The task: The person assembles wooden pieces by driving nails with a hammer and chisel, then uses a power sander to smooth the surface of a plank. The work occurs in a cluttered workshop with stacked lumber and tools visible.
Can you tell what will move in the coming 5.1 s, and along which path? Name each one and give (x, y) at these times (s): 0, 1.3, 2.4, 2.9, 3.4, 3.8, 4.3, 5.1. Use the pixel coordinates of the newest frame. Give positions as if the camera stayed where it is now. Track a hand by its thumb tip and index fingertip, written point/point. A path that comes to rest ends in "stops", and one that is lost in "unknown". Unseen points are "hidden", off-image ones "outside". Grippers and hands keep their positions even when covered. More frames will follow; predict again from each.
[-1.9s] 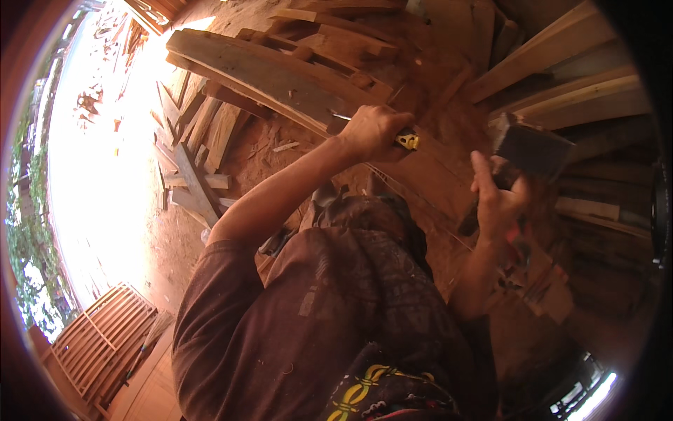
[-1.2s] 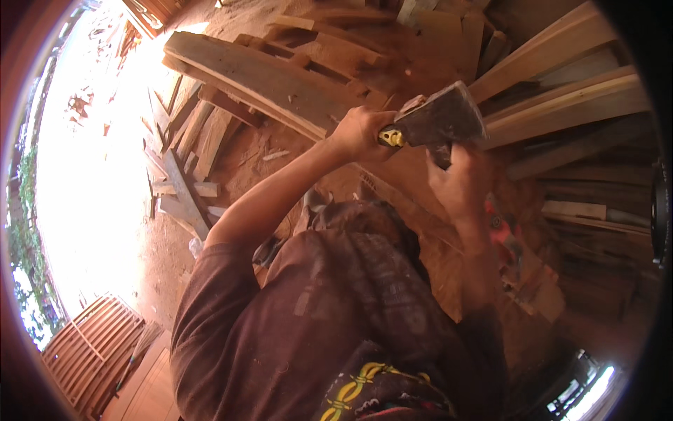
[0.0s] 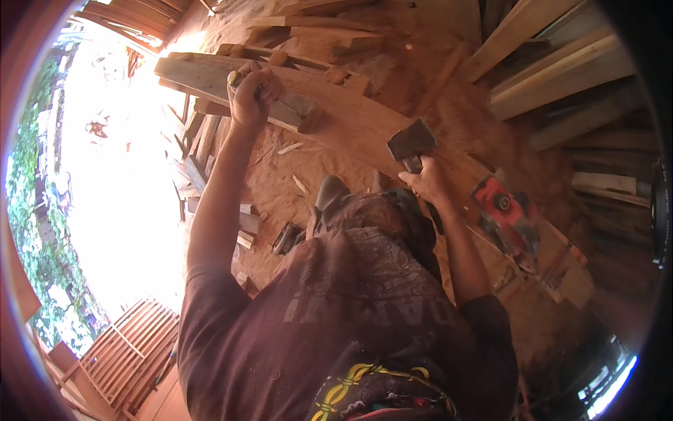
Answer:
yellow and black handled screwdriver: (240, 81) (256, 85) (275, 80) (270, 86) (223, 83) (259, 101) (271, 104) (277, 120)
hatchet with dark handle: (414, 156) (393, 79) outside (293, 16) (412, 159) (432, 172) stops
red-handled pincers: hidden hidden hidden hidden (562, 259) (562, 259) (550, 247) (521, 221)
left hand: (265, 76)/(261, 82) (280, 60)/(276, 74) (292, 62)/(286, 78) (292, 67)/(285, 71) (259, 63)/(252, 63) (283, 101)/(269, 87) (292, 103)/(281, 97) (286, 132)/(285, 92)
right hand: (403, 171)/(411, 170) (386, 109)/(400, 91) outside (315, 46)/(320, 24) (411, 182)/(419, 167) (542, 223)/(542, 221) (550, 244)/(552, 246) (500, 206)/(513, 196)

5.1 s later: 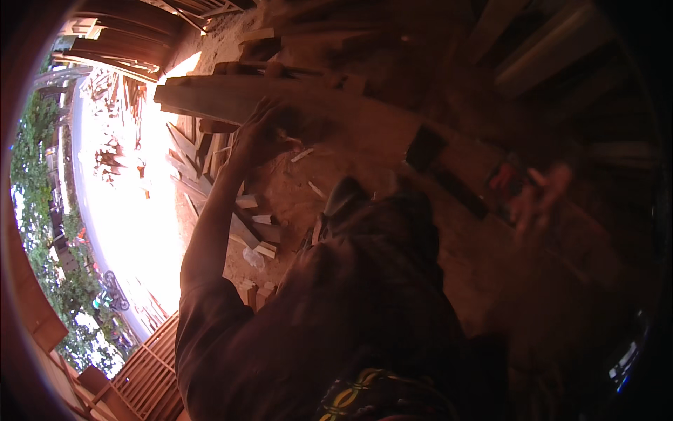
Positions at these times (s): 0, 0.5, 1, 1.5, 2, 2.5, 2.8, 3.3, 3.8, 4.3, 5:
yellow and black handled screwdriver: (280, 135) (292, 137) (297, 139) (294, 141) (294, 138) (295, 140) (291, 141) (282, 148) (283, 146) (287, 142) (282, 154)
red-handled pincers: (534, 202) (366, 146) (367, 145) (366, 161) (364, 169) (362, 150) (361, 151) (353, 169) (333, 181) (366, 183) (359, 173)
left hand: (290, 145)/(283, 106) (305, 140)/(298, 100) (309, 141)/(303, 102) (297, 139)/(302, 103) (299, 137)/(302, 100) (300, 139)/(303, 101) (291, 136)/(300, 102) (279, 144)/(294, 106) (282, 145)/(299, 103) (293, 141)/(299, 103) (288, 152)/(296, 111)
right hand: (512, 189)/(523, 177) (386, 157)/(379, 128) (392, 152)/(380, 121) (367, 170)/(375, 165) (355, 179)/(366, 172) (366, 160)/(374, 137) (361, 162)/(371, 145) (350, 190)/(364, 184) (313, 189)/(326, 170) (363, 206)/(364, 199) (375, 180)/(362, 172)

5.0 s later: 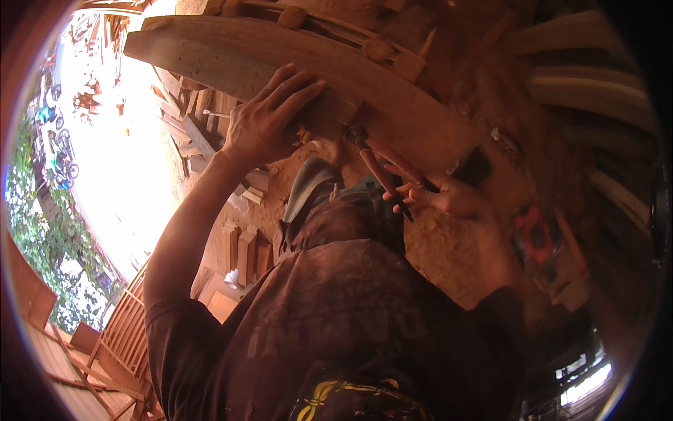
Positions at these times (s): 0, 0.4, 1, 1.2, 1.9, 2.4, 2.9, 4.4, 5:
yellow and black handled screwdriver: (296, 135) (291, 140) (294, 129) (297, 131) (321, 116) (310, 111) (303, 112) (250, 108) (261, 90)
red-handled pincers: (387, 168) (386, 170) (387, 165) (386, 173) (379, 181) (388, 158) (388, 152) (343, 148) (368, 148)
left hand: (302, 127)/(326, 81) (288, 140)/(319, 86) (283, 120)/(322, 74) (295, 121)/(328, 69) (321, 120)/(339, 70) (311, 121)/(329, 77) (301, 125)/(326, 80) (255, 112)/(275, 75) (261, 105)/(286, 60)
right hand: (409, 191)/(391, 168) (408, 198)/(387, 174) (403, 201)/(384, 202) (385, 223)/(389, 227) (371, 205)/(382, 200) (410, 190)/(418, 150) (416, 179)/(426, 148) (350, 159)/(356, 155) (388, 172)/(399, 155)

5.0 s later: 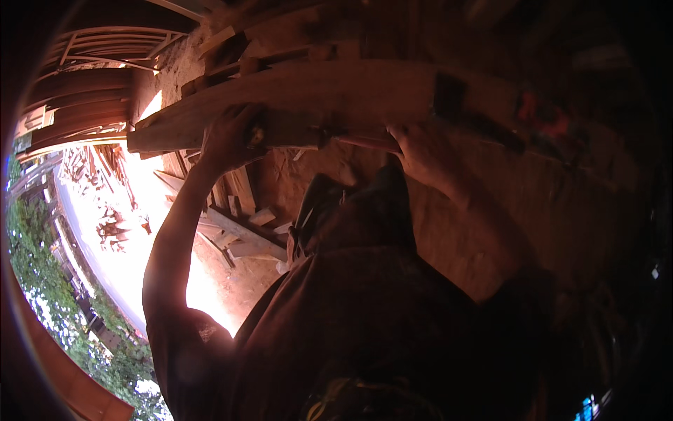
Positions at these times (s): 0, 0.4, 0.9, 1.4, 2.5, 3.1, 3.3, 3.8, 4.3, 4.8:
yellow and black handled screwdriver: (254, 136) (254, 151) (254, 140) (254, 154) (254, 150) (263, 133) (262, 132) (263, 151) (259, 135) (263, 136)
red-handled pincers: (363, 139) (363, 162) (358, 152) (352, 166) (345, 162) (368, 144) (368, 137) (356, 171) (358, 154) (375, 147)
left hand: (261, 149)/(261, 104) (257, 155)/(260, 120) (257, 151)/(261, 113) (259, 157)/(260, 124) (257, 156)/(261, 119) (261, 153)/(266, 108) (261, 151)/(269, 103) (263, 159)/(269, 119) (260, 149)/(266, 106) (263, 152)/(270, 106)
right hand: (391, 150)/(391, 130) (374, 169)/(383, 161) (364, 168)/(372, 163) (352, 169)/(356, 165) (347, 170)/(334, 161) (376, 161)/(384, 143) (382, 152)/(388, 138) (369, 186)/(363, 178) (362, 166)/(360, 152) (378, 154)/(374, 164)

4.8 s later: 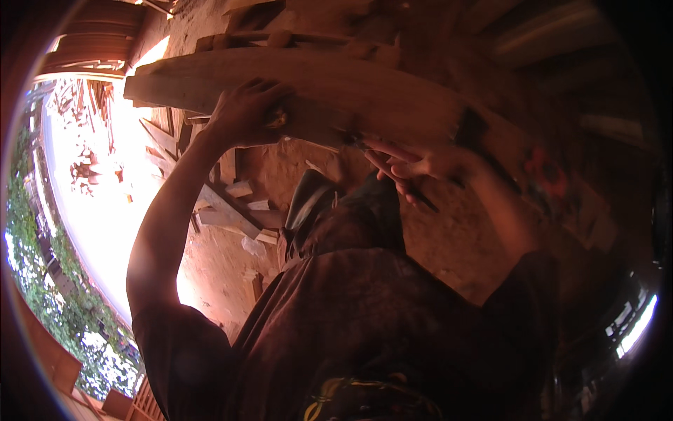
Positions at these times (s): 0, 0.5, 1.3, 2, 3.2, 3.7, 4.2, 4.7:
yellow and black handled screwdriver: (276, 117) (289, 120) (290, 100) (287, 109) (290, 97) (358, 216) (478, 245) hidden
red-handled pincers: (387, 160) (371, 183) (385, 169) (358, 178) (411, 180) (385, 196) (516, 217) (586, 202)
left hand: (270, 133)/(291, 87) (285, 134)/(299, 90) (285, 118)/(299, 76) (283, 129)/(298, 83) (284, 122)/(300, 75) (362, 209)/(368, 197) (425, 242)/(445, 216) (405, 188)/(398, 175)
right hand: (390, 169)/(380, 174) (360, 193)/(355, 204) (382, 184)/(378, 176) (342, 193)/(344, 199) (403, 183)/(401, 162) (382, 202)/(363, 190) (502, 226)/(518, 198) (571, 208)/(578, 209)

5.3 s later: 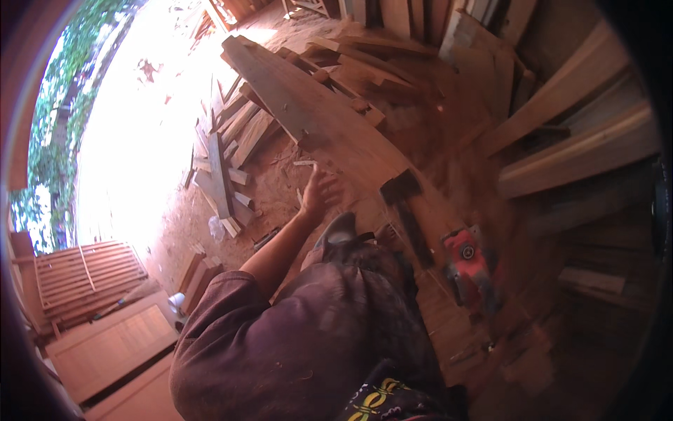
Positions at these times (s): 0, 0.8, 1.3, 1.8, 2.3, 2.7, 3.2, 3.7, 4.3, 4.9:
hatchet with dark handle: (406, 208) (406, 208) (406, 208) (405, 202) (430, 206) (540, 274) hidden hidden hidden hidden
weathered grey wooden plank: (269, 93) (267, 92) (268, 102) (272, 102) (265, 112) (247, 89) (247, 75) (247, 67) (295, 116) (299, 113)
left hand: (315, 166)/(326, 171) (319, 136)/(316, 140) (307, 157)/(295, 158) (295, 142)/(312, 142) (255, 142)/(288, 137) (206, 123)/(247, 105) (224, 111)/(247, 96) (229, 102)/(249, 87) (320, 164)/(336, 163) (366, 184)/(313, 153)
right hand: (531, 323)/(538, 326) (416, 230)/(435, 211) (427, 233)/(445, 215) (423, 230)/(439, 213) (440, 221)/(443, 220) (533, 268)/(534, 265) (511, 277)/(512, 277) (510, 273)/(510, 274) (513, 277)/(511, 279) (493, 263)/(493, 264)

